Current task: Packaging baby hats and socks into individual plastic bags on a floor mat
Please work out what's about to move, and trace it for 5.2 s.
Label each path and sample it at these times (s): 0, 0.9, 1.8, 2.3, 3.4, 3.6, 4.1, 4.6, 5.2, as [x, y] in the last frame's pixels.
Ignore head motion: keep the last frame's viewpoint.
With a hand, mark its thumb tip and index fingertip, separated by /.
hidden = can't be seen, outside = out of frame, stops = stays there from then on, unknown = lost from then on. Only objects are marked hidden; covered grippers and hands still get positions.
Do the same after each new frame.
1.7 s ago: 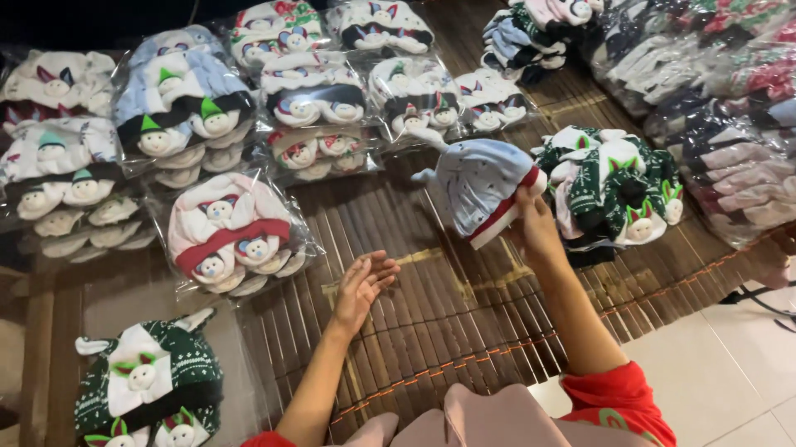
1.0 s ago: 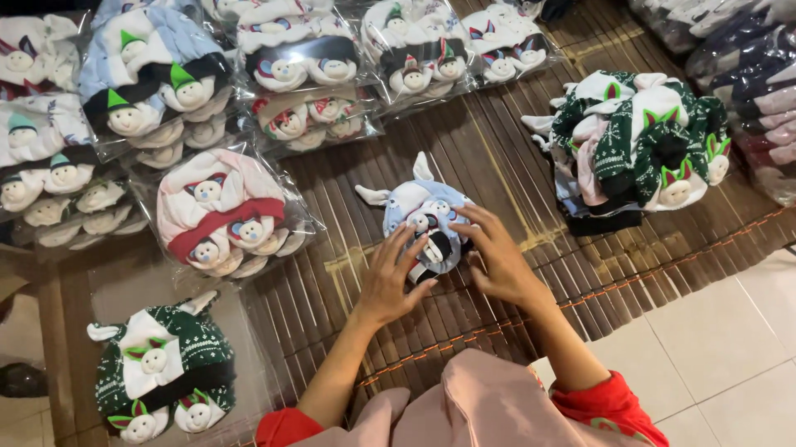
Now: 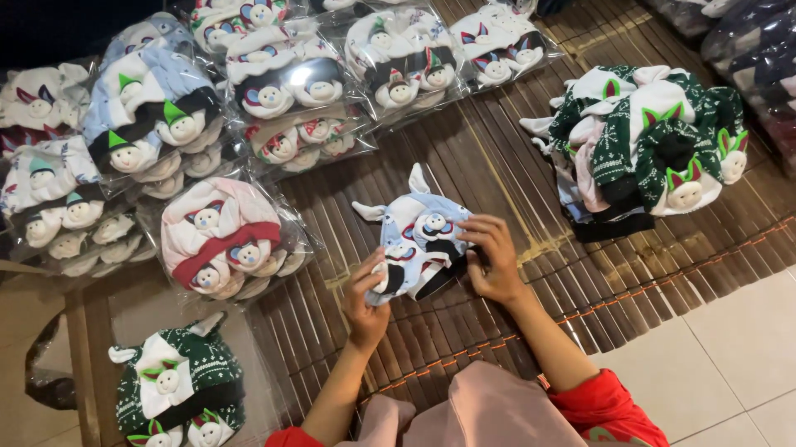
light blue baby hat with red brim: [420, 233] [420, 233] [440, 248] [431, 236] [435, 232] [429, 228] [434, 224] [440, 228] [435, 232]
light blue baby sock with animal face: [443, 232] [503, 230] [484, 259] [471, 256] [481, 231] [457, 246] hidden hidden [470, 267]
light blue baby sock with animal face: [393, 273] [413, 270] [395, 273] stops
left hand: [386, 275]/[387, 274] [399, 278]/[399, 255] [442, 244]/[428, 225] [451, 236]/[457, 236] [452, 256]/[451, 251] [446, 251]/[443, 246] [450, 240]/[444, 242] [459, 252]/[450, 250] [449, 269]/[457, 252]
right hand: [468, 248]/[455, 233] [482, 237]/[505, 214] [471, 267]/[482, 254] [493, 257]/[489, 240] [493, 239]/[497, 228] [472, 257]/[467, 252] [466, 265]/[460, 260] [491, 260]/[478, 250] [504, 257]/[484, 256]

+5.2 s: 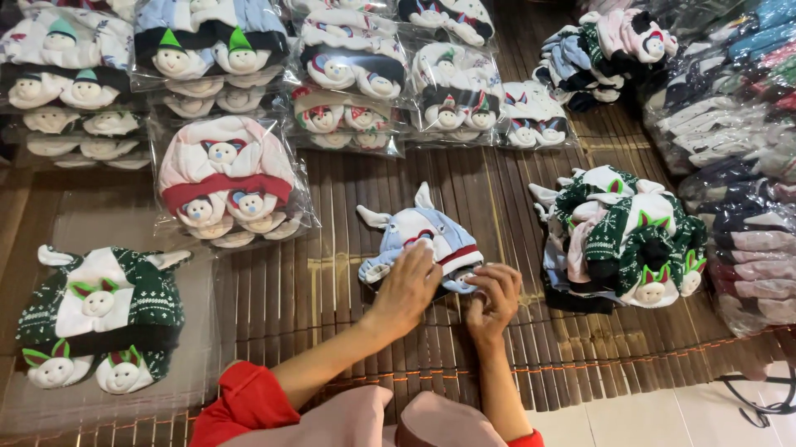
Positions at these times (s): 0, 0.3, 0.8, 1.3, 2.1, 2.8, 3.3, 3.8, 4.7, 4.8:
light blue baby sock with animal face: [461, 281] [460, 283] [463, 278] [467, 274] [467, 274] [467, 274] [452, 274] [443, 276] hidden hidden
light blue baby sock with animal face: [374, 269] [374, 269] [413, 289] [505, 262] [459, 271] [418, 278] [413, 279] stops
left hand: [421, 282]/[437, 268] [449, 281]/[441, 251] [415, 295]/[415, 255] [441, 288]/[443, 271] [424, 269]/[445, 261] [397, 277]/[418, 267] [413, 295]/[414, 264] [412, 302]/[417, 259] [404, 282]/[410, 269] [402, 282]/[411, 269]
right hand: [479, 288]/[461, 281] [480, 282]/[466, 273] [444, 295]/[433, 284] [502, 270]/[517, 279] [424, 289]/[421, 288] [467, 260]/[465, 253] [453, 267]/[460, 266] [442, 274]/[443, 271] [419, 278]/[419, 272] [425, 279]/[426, 274]

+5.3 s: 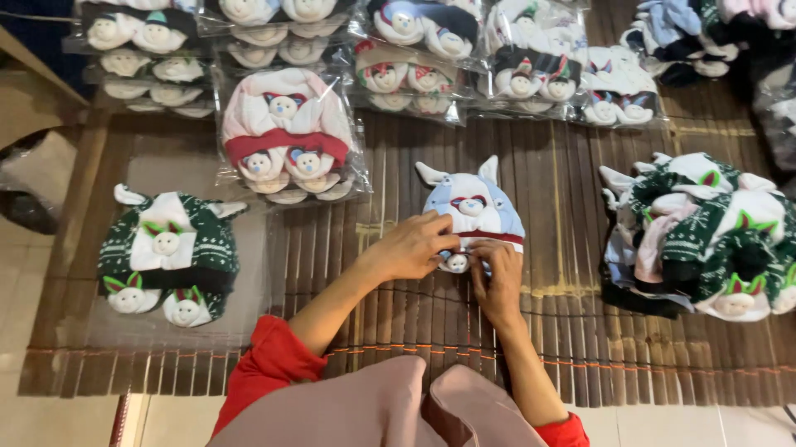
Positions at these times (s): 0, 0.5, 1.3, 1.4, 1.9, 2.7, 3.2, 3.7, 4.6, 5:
light blue baby sock with animal face: hidden hidden [470, 263] [464, 267] [478, 269] [479, 267] [477, 267] [482, 272] [488, 263] [488, 263]
green patterned hat and socks set: [168, 255] [168, 255] [168, 255] [168, 255] [168, 255] [168, 255] [138, 244] [133, 245] [134, 241] [115, 169]
left hand: [441, 262]/[450, 249] [445, 261]/[437, 247] [438, 240]/[437, 235] [435, 237]/[433, 235] [341, 158]/[335, 147] [252, 144]/[238, 137] [231, 268]/[213, 262] [209, 270]/[204, 269] [203, 280]/[203, 247] [179, 203]/[181, 167]
right hand: [471, 256]/[471, 254] [456, 255]/[460, 253] [485, 239]/[509, 222] [475, 245]/[503, 222] [496, 253]/[517, 224] [486, 253]/[511, 222] [485, 257]/[508, 226] [487, 266]/[500, 239] [221, 319]/[204, 289] [223, 319]/[205, 288]

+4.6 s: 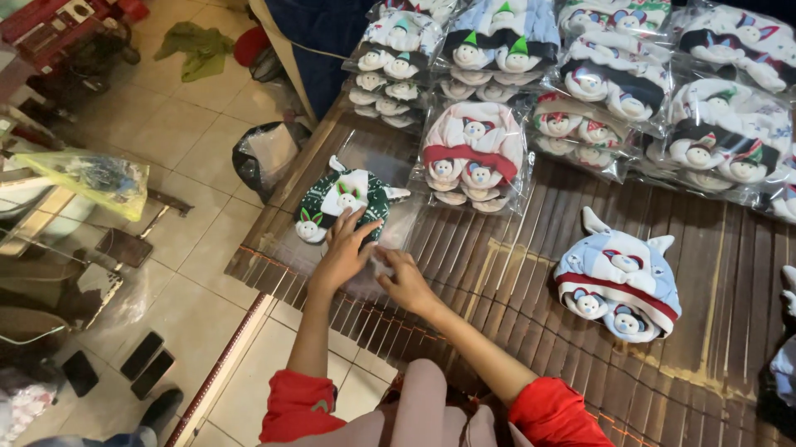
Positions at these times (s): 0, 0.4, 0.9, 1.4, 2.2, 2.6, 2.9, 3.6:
light blue baby hat with red brim: [619, 271] [619, 271] [619, 271] [619, 271] [619, 271] [619, 271] [615, 253] [601, 257]
light blue baby sock with animal face: [628, 323] [628, 323] [628, 323] [628, 323] [628, 323] [628, 323] [619, 316] [602, 303]
green patterned hat and socks set: [342, 205] [349, 157] [355, 132] stops
empty clear plastic bag: [371, 248] [369, 237] [376, 226] [462, 304] [471, 294] stops
bagged pink hat and socks set: [473, 145] [473, 145] [473, 145] [473, 145] [473, 145] [472, 137] [475, 137] [473, 129]
left hand: [374, 245]/[383, 222] [375, 190]/[387, 166] [384, 161]/[392, 143] [445, 221]/[428, 196] [446, 178]/[421, 142] [442, 166]/[408, 145] [459, 193]/[426, 157] [445, 164]/[430, 129]
right hand: [377, 276]/[374, 250] [379, 277]/[376, 249] [403, 266]/[396, 254] [524, 315]/[523, 292] [528, 302]/[528, 287] [541, 292]/[537, 276] [582, 277]/[594, 261] [621, 283]/[650, 291]

